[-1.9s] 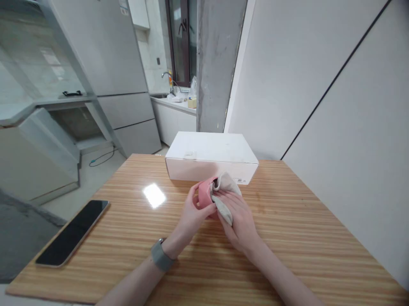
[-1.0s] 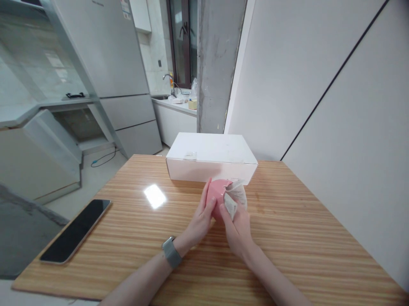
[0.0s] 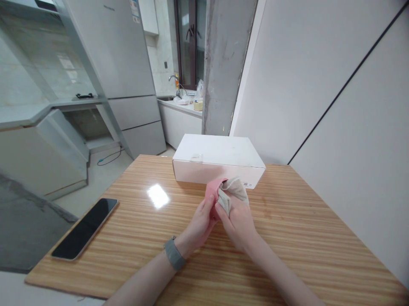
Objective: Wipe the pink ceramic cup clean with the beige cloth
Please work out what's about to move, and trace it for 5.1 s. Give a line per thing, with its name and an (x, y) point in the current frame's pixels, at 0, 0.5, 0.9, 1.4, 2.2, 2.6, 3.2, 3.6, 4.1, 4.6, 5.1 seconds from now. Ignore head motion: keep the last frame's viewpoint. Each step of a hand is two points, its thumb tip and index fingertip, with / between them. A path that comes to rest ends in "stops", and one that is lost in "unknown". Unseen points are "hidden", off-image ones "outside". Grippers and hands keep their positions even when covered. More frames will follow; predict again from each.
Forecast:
pink ceramic cup: (215, 196) (217, 203) (222, 198) (222, 200) (223, 199) (218, 202) (225, 198) (224, 199) (221, 203) (219, 202) (216, 203)
beige cloth: (233, 193) (235, 197) (240, 197) (239, 199) (242, 199) (235, 199) (243, 198) (241, 202) (239, 200) (238, 205) (233, 201)
left hand: (215, 193)/(225, 187) (218, 196)/(225, 188) (221, 199)/(226, 189) (221, 201)/(228, 199) (226, 205)/(230, 194) (218, 197)/(224, 202) (233, 213)/(234, 200) (225, 204)/(230, 200) (222, 200)/(229, 195) (218, 201)/(226, 198) (211, 193)/(223, 191)
right hand: (216, 203)/(212, 192) (222, 209)/(215, 203) (227, 206)/(220, 197) (227, 206)/(220, 201) (230, 207)/(223, 205) (227, 209)/(225, 218) (236, 204)/(228, 206) (233, 207)/(224, 204) (230, 213)/(225, 217) (229, 212)/(225, 221) (225, 213)/(218, 215)

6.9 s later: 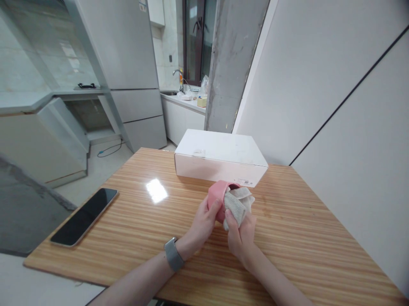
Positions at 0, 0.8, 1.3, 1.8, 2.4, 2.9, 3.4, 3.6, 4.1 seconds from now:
pink ceramic cup: (219, 198) (223, 197) (217, 203) (222, 197) (216, 203) (227, 196) (222, 202) (226, 199) (220, 202)
beige cloth: (238, 204) (243, 201) (236, 203) (243, 201) (232, 202) (249, 201) (242, 201) (247, 202) hidden
left hand: (220, 195)/(226, 191) (230, 203)/(231, 191) (211, 188)/(223, 191) (229, 202)/(235, 195) (209, 187)/(225, 191) (232, 208)/(236, 200) (217, 192)/(228, 206) (225, 200)/(236, 204) (215, 190)/(227, 198)
right hand: (226, 210)/(218, 205) (236, 206)/(226, 201) (229, 221)/(219, 216) (234, 207)/(226, 210) (225, 219)/(219, 219) (241, 205)/(233, 203) (236, 211)/(235, 222) (240, 207)/(235, 214) unknown

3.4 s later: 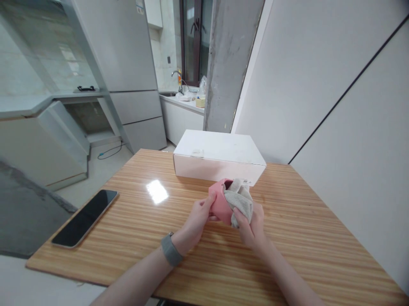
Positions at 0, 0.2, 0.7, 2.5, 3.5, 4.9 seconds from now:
pink ceramic cup: (220, 201) (223, 198) (218, 201) (219, 201) (223, 198) (229, 207)
beige cloth: (239, 200) (244, 200) hidden (237, 204) hidden (244, 186)
left hand: (214, 191)/(226, 205) (222, 199)/(234, 203) (212, 190)/(225, 197) (215, 191)/(225, 199) (208, 187)/(220, 191) (214, 192)/(227, 200)

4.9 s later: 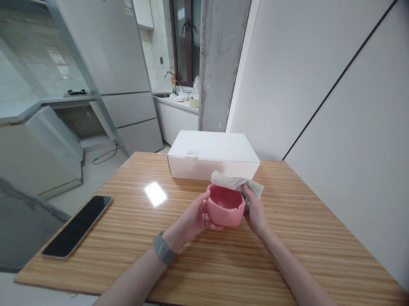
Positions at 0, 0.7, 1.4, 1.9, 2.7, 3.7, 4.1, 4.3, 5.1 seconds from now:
pink ceramic cup: (225, 206) (215, 196) (224, 206) (214, 196) (222, 201) (227, 209) (214, 194) (215, 195) (219, 201)
beige cloth: (240, 184) (231, 185) (239, 184) (230, 185) (233, 181) (231, 184) stops
left hand: (209, 192)/(223, 199) (216, 196)/(219, 191) (214, 199)/(221, 203) (221, 200)/(218, 184) (212, 193)/(217, 195) (216, 199)/(221, 206) (212, 195)/(213, 190) (207, 189)/(213, 187) (216, 200)/(217, 197)
right hand: (243, 183)/(237, 180) (234, 191)/(231, 182) (241, 183)/(234, 181) (232, 192)/(229, 185) (238, 186)/(232, 182) (239, 184)/(233, 181) (235, 192)/(232, 183) (233, 191)/(231, 183) (236, 187)/(230, 183)

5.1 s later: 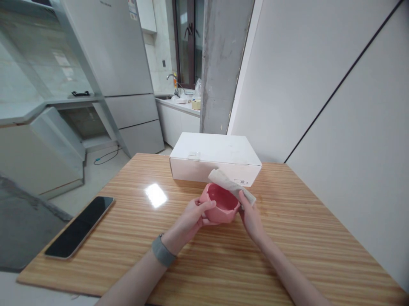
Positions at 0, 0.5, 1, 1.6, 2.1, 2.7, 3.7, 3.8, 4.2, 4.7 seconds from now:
pink ceramic cup: (220, 203) (227, 210) (221, 206) (226, 213) (220, 202) (214, 202) (218, 199) (221, 196) (220, 193) (214, 196)
beige cloth: (232, 185) (234, 186) (230, 184) (232, 188) (232, 186) (235, 188) (238, 190) (237, 191) (237, 197) (235, 192)
left hand: (217, 202)/(219, 199) (212, 196)/(224, 203) (214, 198)/(219, 199) (211, 196)/(224, 200) (213, 198)/(215, 197) (212, 197)/(212, 190) (204, 189)/(214, 189) (205, 190)/(217, 189) (208, 192)/(208, 182) (215, 199)/(203, 181)
right hand: (238, 189)/(231, 185) (241, 186)/(234, 183) (238, 190)/(231, 186) (241, 188)/(235, 187) (239, 193)/(234, 187) (237, 187)/(236, 182) (234, 198)/(232, 190) unknown

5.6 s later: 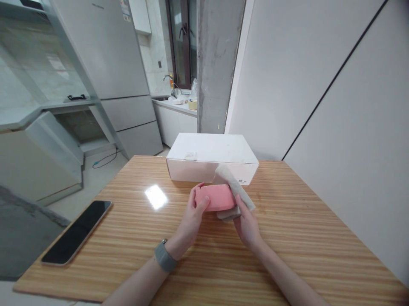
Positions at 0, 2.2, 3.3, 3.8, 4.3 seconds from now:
beige cloth: (236, 190) hidden (229, 195) (238, 193) (234, 192)

